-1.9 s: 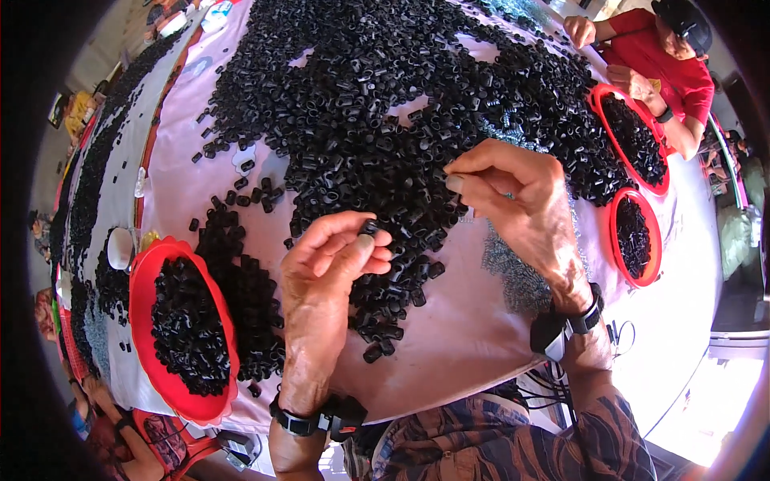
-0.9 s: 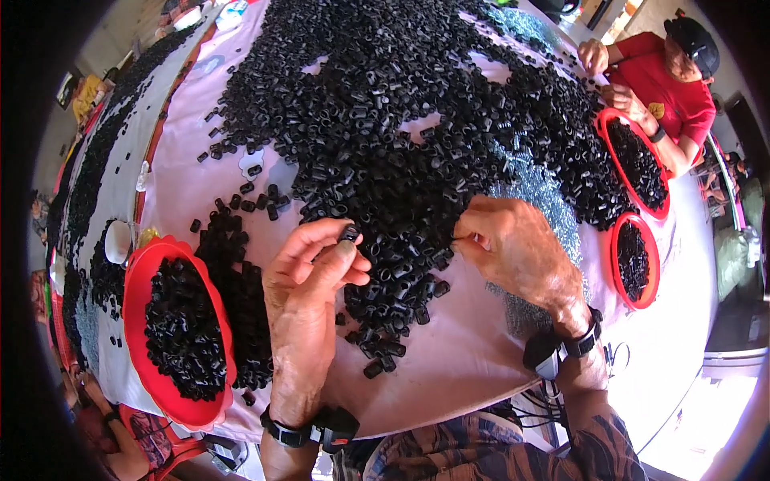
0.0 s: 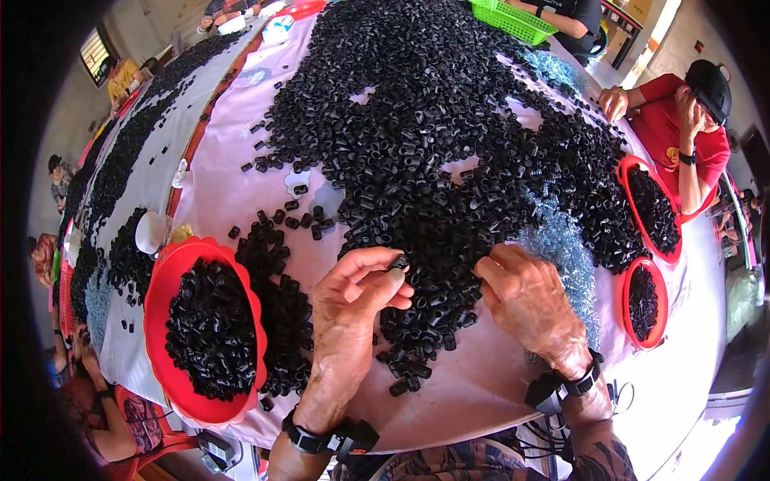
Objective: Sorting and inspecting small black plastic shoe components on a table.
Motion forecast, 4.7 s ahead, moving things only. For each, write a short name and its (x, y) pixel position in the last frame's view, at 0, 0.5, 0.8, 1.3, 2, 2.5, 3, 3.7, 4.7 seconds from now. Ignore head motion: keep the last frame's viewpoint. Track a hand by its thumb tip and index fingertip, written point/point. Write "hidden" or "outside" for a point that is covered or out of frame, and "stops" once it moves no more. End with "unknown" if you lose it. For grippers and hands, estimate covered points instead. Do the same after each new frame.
small black plastic piece: (398, 263) (402, 265) (393, 254) (393, 259) (410, 265) (411, 265) (441, 286) stops
tiny metal spring clip: hidden hidden hidden hidden hidden (471, 262) (457, 270) (446, 279) (441, 276)
left hand: (399, 273)/(399, 255) (400, 275)/(401, 257) (388, 265)/(389, 248) (387, 268)/(391, 249) (403, 277)/(406, 258) (405, 273)/(408, 254) (433, 296)/(436, 278) stops
right hand: (496, 289)/(491, 275) (485, 282)/(485, 273) (485, 277)/(479, 267) (513, 256)/(497, 246) (485, 279)/(484, 272) (486, 269)/(480, 263) (469, 275)/(467, 263) (460, 279)/(464, 271) (452, 283)/(449, 273)

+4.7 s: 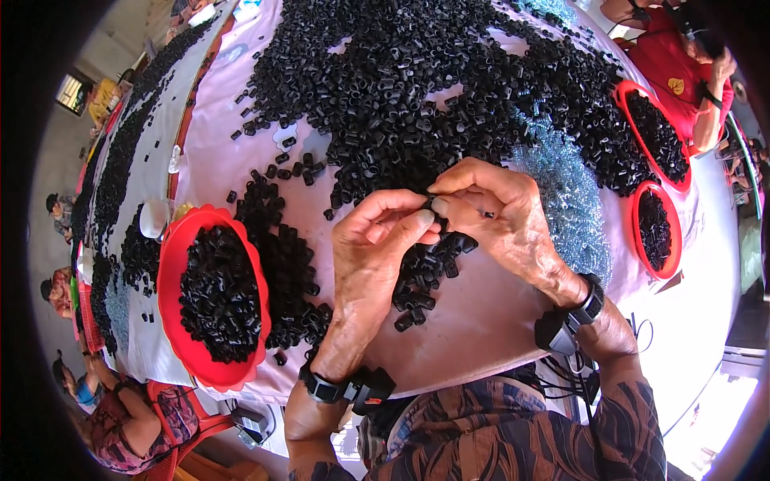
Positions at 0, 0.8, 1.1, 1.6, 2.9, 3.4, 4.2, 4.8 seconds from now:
small black plastic piece: hidden hidden hidden hidden (401, 190) (420, 192) (437, 191) (445, 194)
left hand: (424, 215)/(425, 201) (431, 216)/(433, 210) (445, 216)/(441, 212) (264, 214)/(255, 197) (397, 198)/(401, 171) (416, 195)/(418, 180) (432, 203)/(426, 184) (444, 204)/(437, 192)
right hand: (442, 202)/(438, 193) (442, 225)/(449, 193) (452, 223)/(448, 203) (467, 187)/(476, 160) (518, 169)/(515, 169) (513, 182)/(508, 179) (477, 172)/(475, 158) (461, 192)/(458, 183)

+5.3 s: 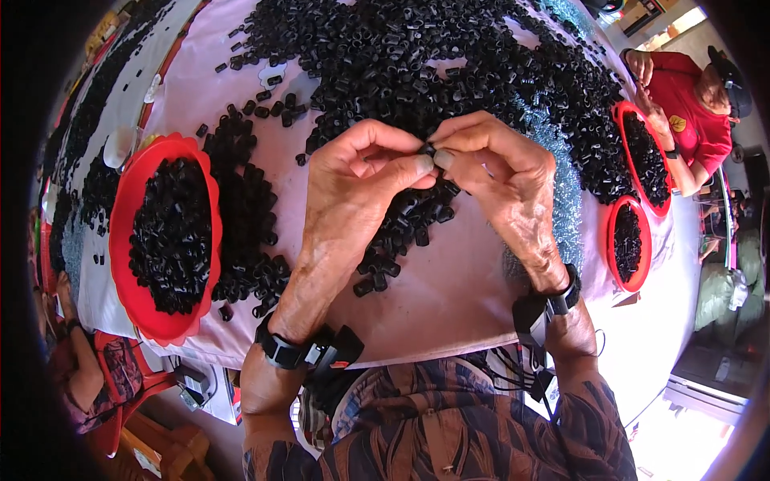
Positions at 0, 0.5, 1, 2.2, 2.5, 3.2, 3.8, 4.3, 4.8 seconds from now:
small black plastic piece: (427, 152) (342, 98) (347, 100) (357, 105) (359, 104) (365, 107) (364, 108) (418, 146) (426, 151)
tiny metal spring clip: (428, 142) hidden hidden hidden hidden hidden hidden (451, 137) (434, 136)
left hand: (424, 160)/(422, 147) (341, 107)/(343, 87) (342, 109)/(348, 92) (357, 111)/(360, 96) (360, 113)/(362, 99) (365, 115)/(369, 100) (366, 115)/(367, 98) (412, 159)/(413, 135) (418, 164)/(420, 145)
right hand: (445, 159)/(441, 147) (409, 253)/(411, 250) (398, 295)/(395, 285) (391, 259)/(373, 246) (395, 259)/(384, 248) (395, 264)/(388, 258) (389, 272)/(379, 266) (472, 150)/(466, 127) (452, 152)/(446, 135)

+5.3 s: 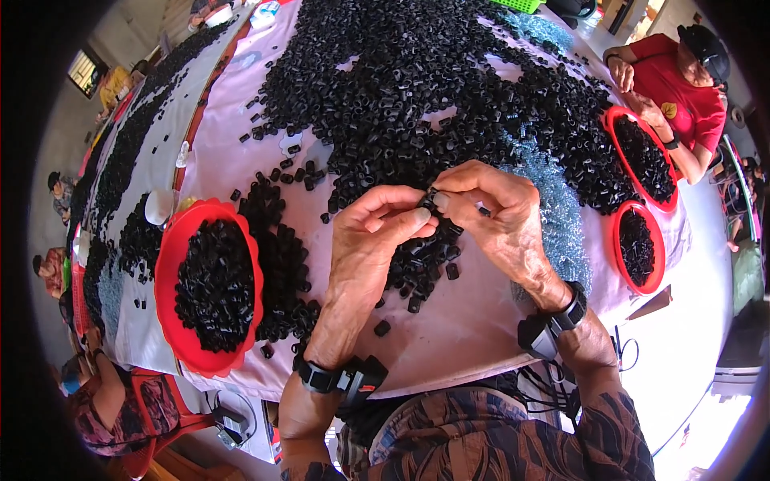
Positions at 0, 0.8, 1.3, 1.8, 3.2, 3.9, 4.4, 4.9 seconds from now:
small black plastic piece: (430, 201) (427, 198) (423, 198) (425, 201) (410, 183) hidden hidden hidden
left hand: (423, 213)/(422, 196) (423, 208)/(423, 197) (416, 207)/(416, 201) (419, 209)/(419, 206) (409, 197)/(408, 179) (175, 268)/(163, 260) (197, 273)/(190, 265) (184, 276)/(188, 268)
right hand: (443, 199)/(442, 187) (439, 202)/(434, 190) (429, 223)/(433, 189) (427, 225)/(436, 195) (432, 210)/(439, 174) (438, 197)/(437, 187) stops

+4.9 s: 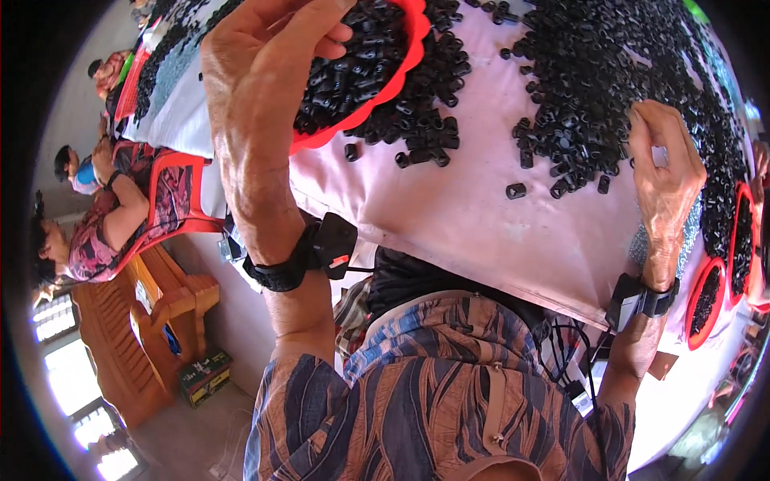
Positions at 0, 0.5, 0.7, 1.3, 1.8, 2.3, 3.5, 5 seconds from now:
red scalloped bowl of black pieces: (343, 60) (343, 60) (343, 60) (343, 60) (343, 60) (335, 54) (248, 102) (351, 257)
left hand: outside (208, 80)/(221, 74) (190, 146)/(201, 142) (294, 180)/(302, 179) (314, 210)/(320, 207) (255, 197)/(267, 192) (139, 188)/(165, 150) (322, 273)/(321, 251)
right hand: (642, 117)/(643, 108) (656, 115)/(655, 105) (665, 104)/(666, 93) (588, 129)/(591, 110) (530, 102)/(543, 73) (489, 22)/(482, 35) (353, 54)/(358, 57) (368, 232)/(378, 221)

